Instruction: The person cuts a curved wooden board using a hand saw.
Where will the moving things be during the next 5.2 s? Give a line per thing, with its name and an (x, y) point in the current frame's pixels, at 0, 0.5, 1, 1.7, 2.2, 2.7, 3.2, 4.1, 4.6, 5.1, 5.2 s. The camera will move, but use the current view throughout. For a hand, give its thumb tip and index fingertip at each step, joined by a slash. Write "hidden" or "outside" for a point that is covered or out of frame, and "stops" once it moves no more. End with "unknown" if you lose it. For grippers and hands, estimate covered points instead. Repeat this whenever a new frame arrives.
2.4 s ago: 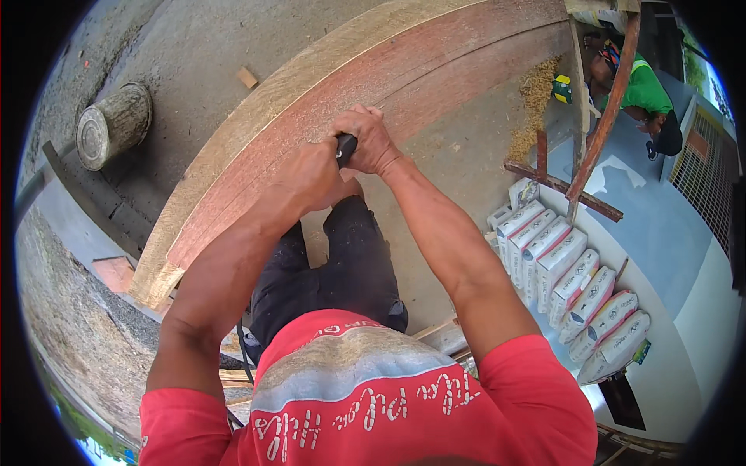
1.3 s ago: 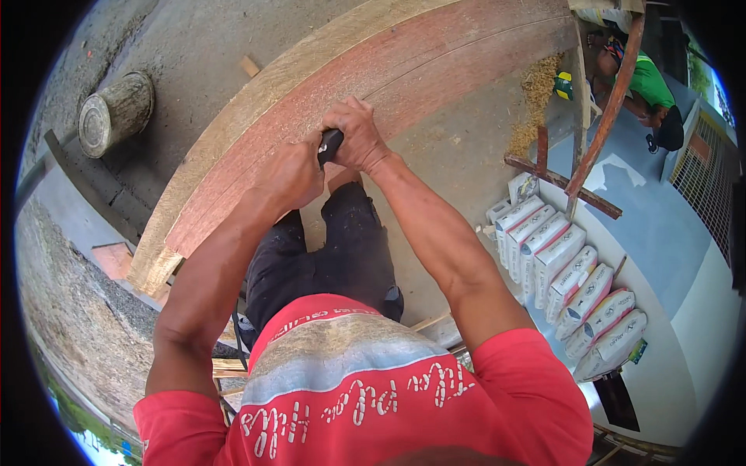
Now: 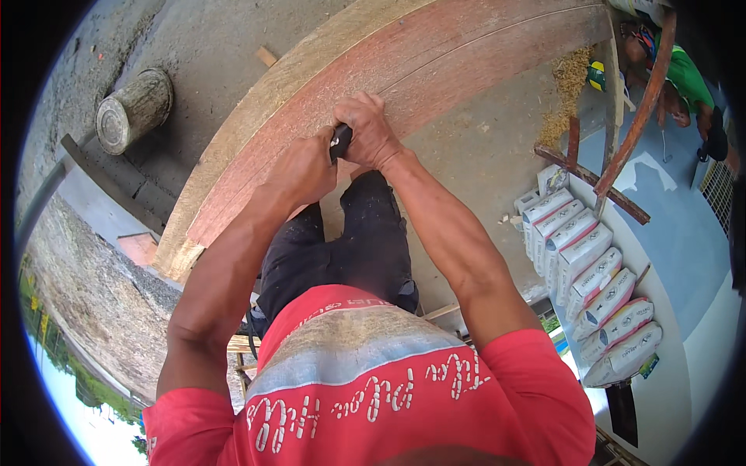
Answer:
hand saw with black handle: (342, 139) (333, 150) (342, 141) (303, 195) (318, 173) (320, 166) (330, 151) (331, 142) (353, 137) (328, 136) (324, 134)
left hand: (324, 171)/(324, 148) (313, 187)/(314, 156) (318, 178)/(319, 148) (289, 232)/(293, 195) (305, 206)/(305, 172) (304, 197)/(305, 172) (308, 185)/(312, 158) (327, 175)/(314, 152) (331, 165)/(330, 150) (317, 170)/(310, 147) (317, 168)/(311, 143)
right hand: (327, 144)/(334, 134) (313, 163)/(324, 152) (317, 157)/(327, 144) (296, 204)/(301, 192) (306, 183)/(312, 171) (308, 173)/(316, 159) (313, 162)/(320, 150) (379, 184)/(390, 153) (399, 229)/(409, 211) (338, 236)/(346, 221) (333, 247)/(342, 234)

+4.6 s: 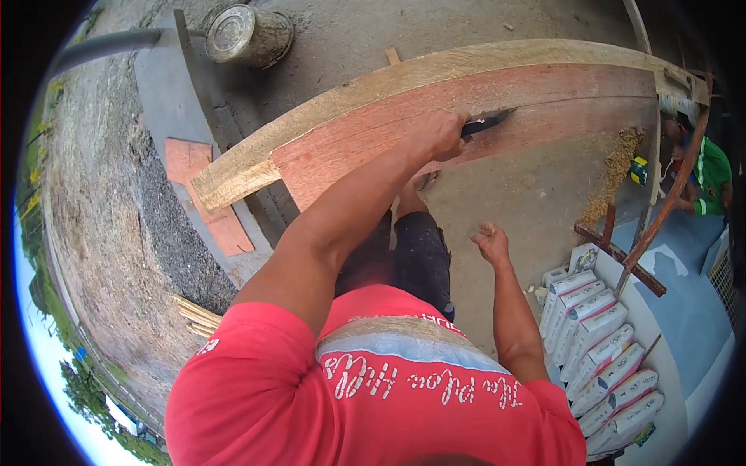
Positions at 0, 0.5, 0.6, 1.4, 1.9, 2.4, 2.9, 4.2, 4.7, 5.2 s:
hand saw with black handle: (484, 122) (467, 113) (464, 110) (478, 104) (438, 133) (435, 119) (450, 124) (432, 141) (444, 134) (462, 129)
left hand: (458, 140)/(458, 128) (450, 135)/(446, 117) (450, 134)/(447, 115) (464, 115)/(458, 106) (369, 180)/(371, 151) (425, 139)/(429, 123) (439, 137)/(448, 119) (359, 191)/(378, 161) (369, 183)/(384, 162) (386, 176)/(403, 146)
right hand: (467, 238)/(477, 226) (408, 230)/(417, 220) (397, 241)/(406, 233) (472, 157)/(471, 154) (386, 127)/(388, 142) (453, 98)/(445, 107) (471, 97)/(464, 110) (388, 142)/(389, 157) (402, 135)/(406, 152) (426, 125)/(424, 142)

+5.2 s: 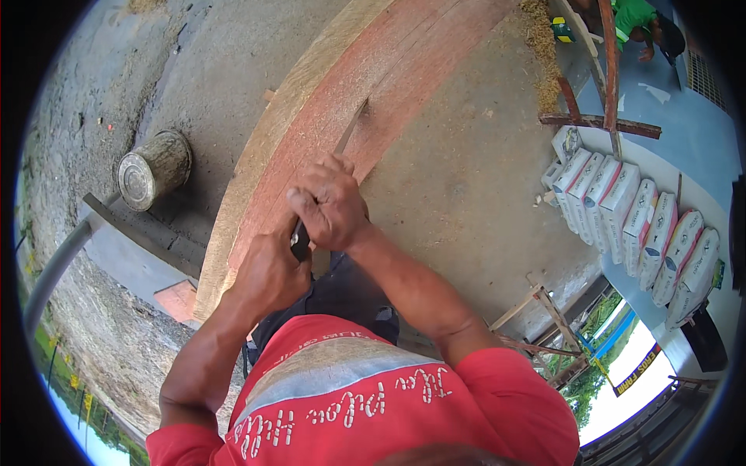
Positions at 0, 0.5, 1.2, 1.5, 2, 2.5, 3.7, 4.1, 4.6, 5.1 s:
hand saw with black handle: (339, 150) (342, 138) (326, 169) (342, 141) (358, 116) (312, 172) (316, 180) (318, 184) (311, 196) (315, 186)
left hand: (302, 246)/(302, 204) (303, 233)/(304, 202) (293, 258)/(294, 221) (332, 163)/(333, 138) (351, 143)/(345, 125) (323, 188)/(316, 159) (310, 209)/(311, 177) (283, 292)/(280, 244) (276, 302)/(272, 257) (285, 288)/(281, 242)
right hand: (297, 183)/(311, 194) (297, 172)/(310, 183) (285, 201)/(297, 212) (334, 101)/(341, 118) (350, 86)/(347, 101) (312, 128)/(315, 138) (310, 154)/(324, 163) (273, 243)/(286, 243) (264, 254)/(278, 258) (273, 237)/(288, 242)

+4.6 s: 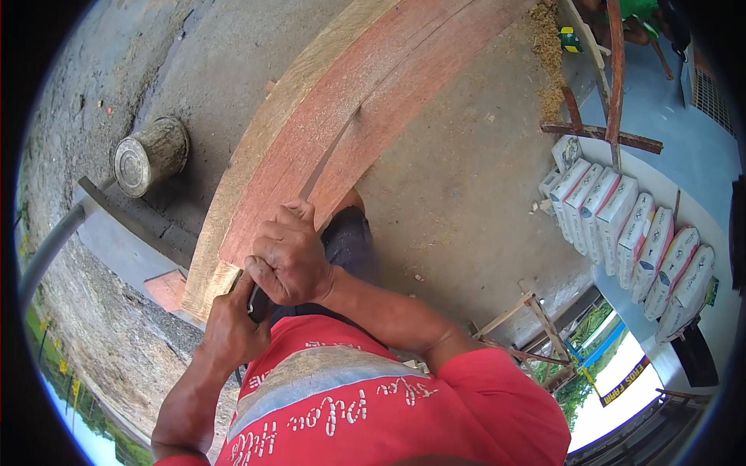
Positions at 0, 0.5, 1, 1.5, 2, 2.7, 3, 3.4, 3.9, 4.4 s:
hand saw with black handle: (308, 190) (313, 180) (314, 180) (321, 170) (329, 153) (311, 180) (313, 171) (337, 131) (336, 129) (322, 144)
left hand: (266, 297)/(264, 251) (276, 282)/(275, 236) (274, 294)/(271, 243) (279, 282)/(275, 232) (282, 265)/(282, 221) (275, 268)/(275, 225) (310, 201)/(312, 172) (320, 167)/(323, 142) (317, 171)/(321, 150) (313, 181)/(318, 156)
right hand: (257, 247)/(271, 251) (267, 230)/(282, 236) (266, 241)/(280, 248) (273, 224)/(284, 228) (280, 207)/(290, 213) (274, 212)/(285, 217) (312, 142)/(322, 152) (330, 110)/(340, 123) (328, 112)/(333, 127) (323, 121)/(333, 133)

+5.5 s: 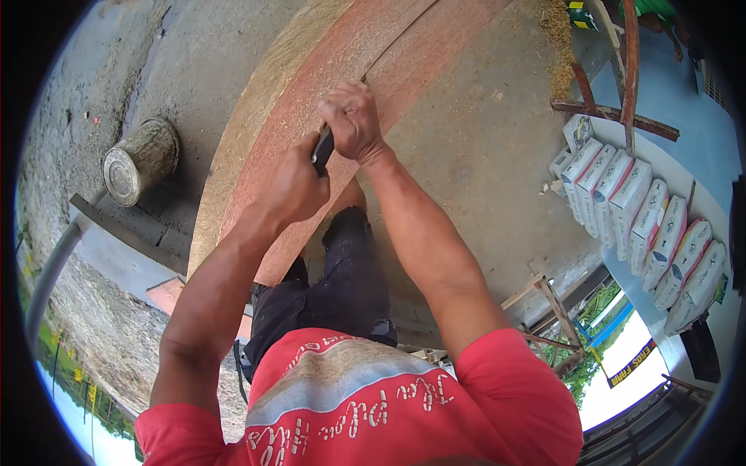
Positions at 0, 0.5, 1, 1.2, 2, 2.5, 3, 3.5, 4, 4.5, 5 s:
hand saw with black handle: (324, 147) (299, 183) (322, 150) (319, 147) (302, 199) (299, 208) (294, 217) (305, 193) (312, 186) (314, 174) (285, 230)
left hand: (316, 181)/(314, 150) (298, 209)/(299, 178) (279, 247)/(279, 211) (308, 183)/(308, 158) (268, 308)/(265, 261) (273, 314)/(265, 266) (267, 324)/(260, 272) (270, 303)/(266, 258) (270, 299)/(263, 254) (276, 288)/(272, 246) (283, 262)/(282, 228)
right hand: (319, 114)/(328, 131) (298, 144)/(312, 157) (273, 194)/(290, 198) (307, 119)/(320, 132) (250, 258)/(267, 259) (254, 268)/(273, 267) (252, 272)/(267, 274) (261, 241)/(272, 246) (262, 236)/(274, 242) (273, 218)/(286, 229) (283, 191)/(294, 205)

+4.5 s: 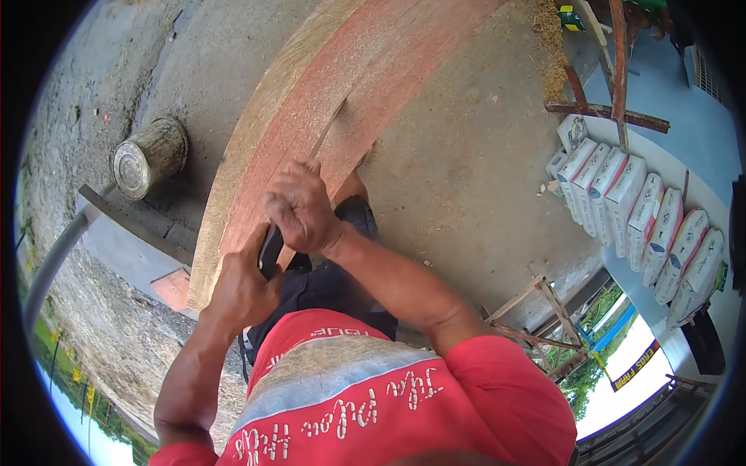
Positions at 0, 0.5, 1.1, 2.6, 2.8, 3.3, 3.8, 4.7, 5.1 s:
hand saw with black handle: (314, 154) (284, 208) (307, 170) (308, 144) stops
left hand: (275, 264)/(272, 224) (283, 239)/(282, 207) (272, 280)/(267, 237) (303, 184)/(275, 143) (266, 225)/(245, 194) (232, 270)/(219, 250) (232, 228)/(220, 212) (227, 233)/(217, 219) (248, 229)/(241, 213)
right hand: (274, 191)/(286, 205) (284, 167)/(294, 182) (268, 208)/(279, 220) (415, 231)/(417, 239) (406, 238)/(410, 249) (369, 240)/(375, 237) (407, 266)/(407, 273) (385, 265)/(388, 271) (386, 259)/(391, 267)

